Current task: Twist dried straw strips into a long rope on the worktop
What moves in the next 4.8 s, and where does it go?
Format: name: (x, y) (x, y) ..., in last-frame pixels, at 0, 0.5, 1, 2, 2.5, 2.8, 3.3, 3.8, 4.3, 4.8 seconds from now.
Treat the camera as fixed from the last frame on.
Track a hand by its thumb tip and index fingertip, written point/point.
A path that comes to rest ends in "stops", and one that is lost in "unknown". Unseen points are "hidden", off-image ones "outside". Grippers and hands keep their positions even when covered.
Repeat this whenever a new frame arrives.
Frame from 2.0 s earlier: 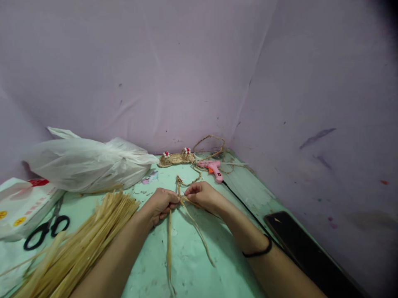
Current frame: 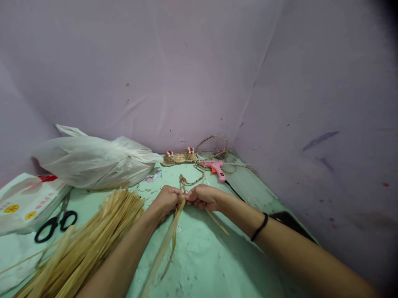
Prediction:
left hand: (185, 200)/(183, 203) (187, 205)/(183, 210) (189, 201)/(187, 206) (188, 202)/(187, 207) (190, 201)/(187, 203) (189, 204)/(187, 205) (187, 205)/(183, 208) (185, 213)/(183, 223) (187, 211)/(184, 219) (186, 213)/(181, 224)
right hand: (188, 201)/(189, 200) (188, 202)/(188, 199) (190, 201)/(190, 200) (194, 204)/(192, 205) (196, 190)/(198, 195) (191, 202)/(192, 205) stops

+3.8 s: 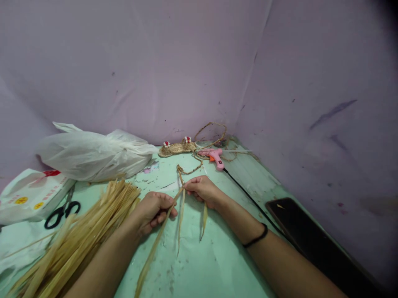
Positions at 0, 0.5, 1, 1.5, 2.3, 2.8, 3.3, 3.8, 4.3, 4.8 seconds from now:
left hand: (177, 201)/(175, 211) (180, 200)/(178, 207) (179, 202)/(175, 212) (179, 204)/(170, 212) (176, 219)/(171, 225) (173, 221)/(172, 224) (176, 210)/(170, 217) (183, 189)/(180, 194) (182, 192)/(179, 197) (178, 197)/(177, 202)

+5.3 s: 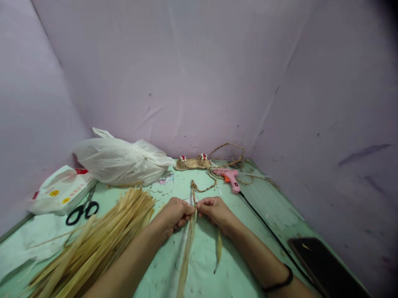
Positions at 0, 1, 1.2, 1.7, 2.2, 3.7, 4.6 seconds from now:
left hand: (196, 209)/(191, 215) (196, 202)/(196, 210) (196, 206)/(198, 205) (194, 213)/(194, 213) (196, 212)/(191, 211) (155, 203)/(156, 205) (187, 214)/(187, 215)
right hand: (197, 207)/(198, 212) (198, 206)/(200, 210) (197, 204)/(200, 210) (201, 212)/(196, 214) (198, 223)/(194, 222) (196, 211)/(198, 214) (197, 211)/(199, 216)

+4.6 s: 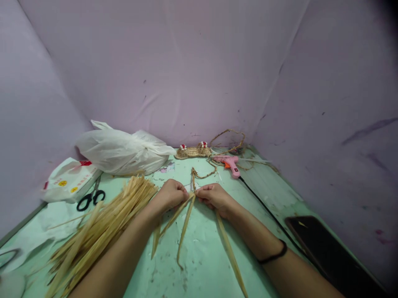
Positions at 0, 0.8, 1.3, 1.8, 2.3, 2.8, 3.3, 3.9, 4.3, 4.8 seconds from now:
left hand: (187, 198)/(187, 200) (185, 197)/(187, 200) (188, 196)/(189, 199) (190, 194)/(189, 198) (197, 194)/(192, 198) (201, 191)/(192, 194) (199, 193)/(192, 197) (195, 196)/(190, 199) stops
right hand: (197, 195)/(198, 200) (196, 195)/(196, 197) (197, 194)/(196, 200) (198, 196)/(197, 198) (195, 195)/(196, 199) (192, 193)/(191, 196) (197, 194)/(195, 196) (196, 199)/(194, 199) (203, 199)/(201, 202) (201, 200)/(198, 203)

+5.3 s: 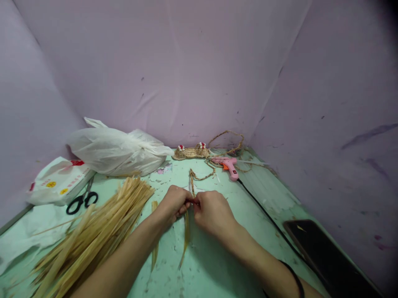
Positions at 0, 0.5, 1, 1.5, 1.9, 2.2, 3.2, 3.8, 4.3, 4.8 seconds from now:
braided straw rope: (193, 198) (190, 197) (191, 198) (191, 195) (192, 195) (192, 197) (192, 196) (190, 193) (190, 189) (191, 200)
left hand: (193, 200)/(189, 204) (191, 199)/(187, 200) (185, 202)/(185, 206) (198, 215)/(196, 217) (194, 203)/(194, 208) (188, 205)/(191, 207) (191, 206)/(189, 207) (191, 213)/(192, 213) (191, 197)/(192, 202) (191, 209)/(189, 211)
right hand: (196, 206)/(194, 209) (199, 188)/(196, 193) (195, 202)/(194, 204) (193, 204)/(195, 204) (192, 204)/(193, 208) (200, 203)/(197, 208) (192, 203)/(196, 204) (194, 205)/(193, 206) (194, 204)/(195, 205) (196, 208)/(195, 209)

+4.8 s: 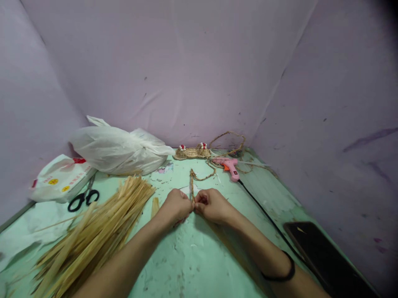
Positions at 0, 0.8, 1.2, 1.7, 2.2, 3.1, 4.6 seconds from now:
left hand: (192, 209)/(189, 211) (188, 208)/(188, 208) (187, 210)/(186, 212) (193, 221)/(193, 220) (191, 202)/(194, 206) (192, 210)/(185, 210) unknown
right hand: (197, 208)/(195, 209) (198, 198)/(196, 200) (195, 207)/(197, 210) (192, 207)/(191, 207) (194, 207)/(197, 210) (197, 219)/(196, 220) (191, 216)/(193, 214)

